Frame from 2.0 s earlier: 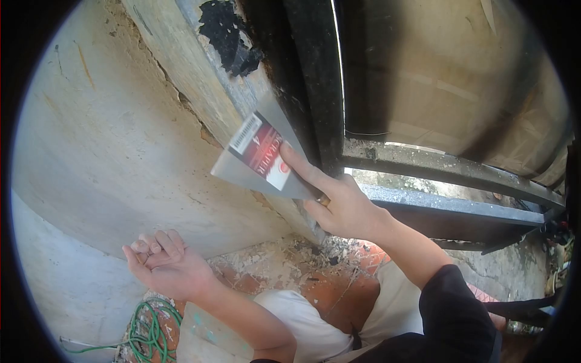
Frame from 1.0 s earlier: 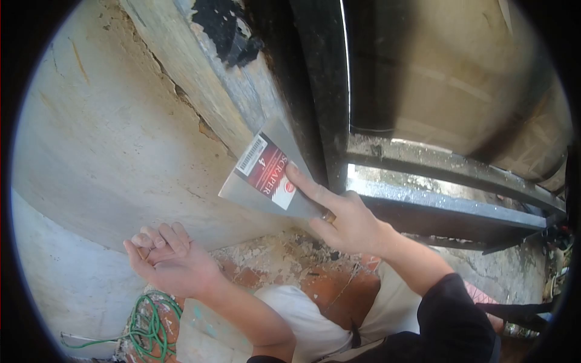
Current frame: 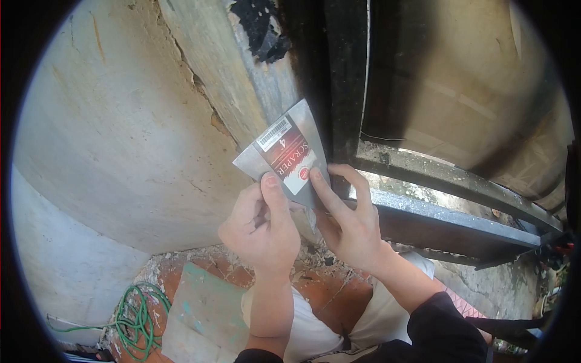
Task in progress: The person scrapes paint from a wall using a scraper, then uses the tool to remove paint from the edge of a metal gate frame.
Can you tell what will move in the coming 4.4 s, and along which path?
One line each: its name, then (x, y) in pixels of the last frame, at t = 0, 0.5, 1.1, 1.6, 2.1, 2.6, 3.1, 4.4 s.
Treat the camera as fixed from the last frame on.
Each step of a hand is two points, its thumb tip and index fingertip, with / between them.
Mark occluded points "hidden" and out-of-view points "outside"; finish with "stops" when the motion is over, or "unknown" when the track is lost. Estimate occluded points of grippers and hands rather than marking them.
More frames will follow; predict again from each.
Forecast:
metal paint scraper with red label: (293, 166) (273, 153) (282, 164) (276, 160) (274, 155) (275, 142) (282, 161) (280, 145)
left hand: (268, 177)/(279, 181) (244, 180)/(260, 187) (172, 196)/(205, 190) (252, 180)/(259, 173) (274, 172)/(272, 160) (266, 184)/(273, 168) (260, 159)/(250, 142) (287, 161)/(265, 141)
right hand: (330, 213)/(315, 172) (303, 198)/(278, 157) (317, 208)/(291, 162) (302, 205)/(284, 159) (302, 206)/(281, 160) (300, 185)/(276, 136) (315, 193)/(286, 157) (300, 185)/(287, 142)

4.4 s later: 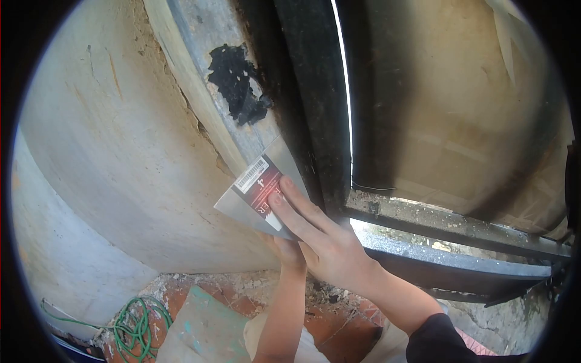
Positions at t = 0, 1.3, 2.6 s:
metal paint scraper with red label: (268, 195) (259, 181) (264, 190)
left hand: (281, 207)/(263, 186) (276, 217)/(253, 189) (295, 211)/(252, 193)
right hand: (288, 231)/(271, 195) (294, 225)/(262, 186) (290, 228)/(262, 189)

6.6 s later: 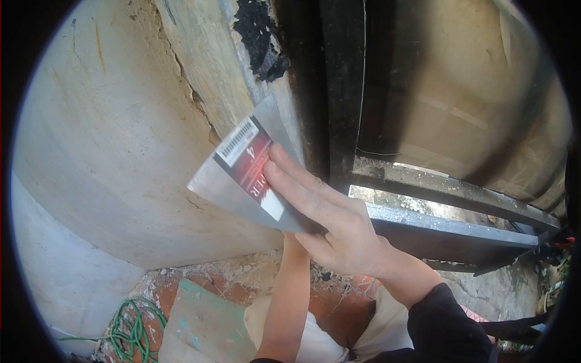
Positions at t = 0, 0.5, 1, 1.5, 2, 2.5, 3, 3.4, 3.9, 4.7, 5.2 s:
metal paint scraper with red label: (260, 176) (254, 170) (261, 151) (278, 158) (288, 172) (328, 183) (338, 199) (335, 201) (272, 198) (287, 186) (278, 158)
right hand: (292, 219)/(264, 161) (290, 219)/(257, 158) (298, 201)/(268, 141) (303, 200)/(282, 149) (302, 205)/(290, 167) (325, 212)/(320, 178) (322, 218)/(313, 224) (319, 223)/(329, 209) (310, 252)/(307, 202) (322, 228)/(315, 186) (324, 215)/(316, 168)

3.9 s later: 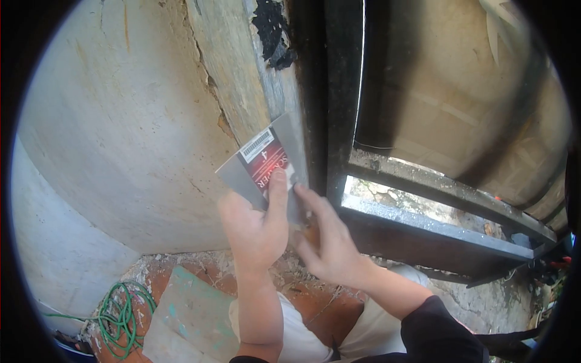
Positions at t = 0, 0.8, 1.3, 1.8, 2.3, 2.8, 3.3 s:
metal paint scraper with red label: (271, 176) (287, 169) (281, 141) (282, 158) (286, 165) (285, 150) (280, 137)
left hand: (282, 169)/(282, 166) (242, 172)/(259, 136) (243, 186)/(253, 145) (244, 183)/(256, 144) (239, 187)/(248, 147) (244, 185)/(247, 151) (246, 184)/(256, 144)
right hand: (303, 235)/(303, 183) (317, 212)/(313, 171) (319, 197)/(314, 153) (316, 202)/(311, 161) (323, 208)/(314, 167) (327, 197)/(318, 151) (323, 187)/(312, 143)

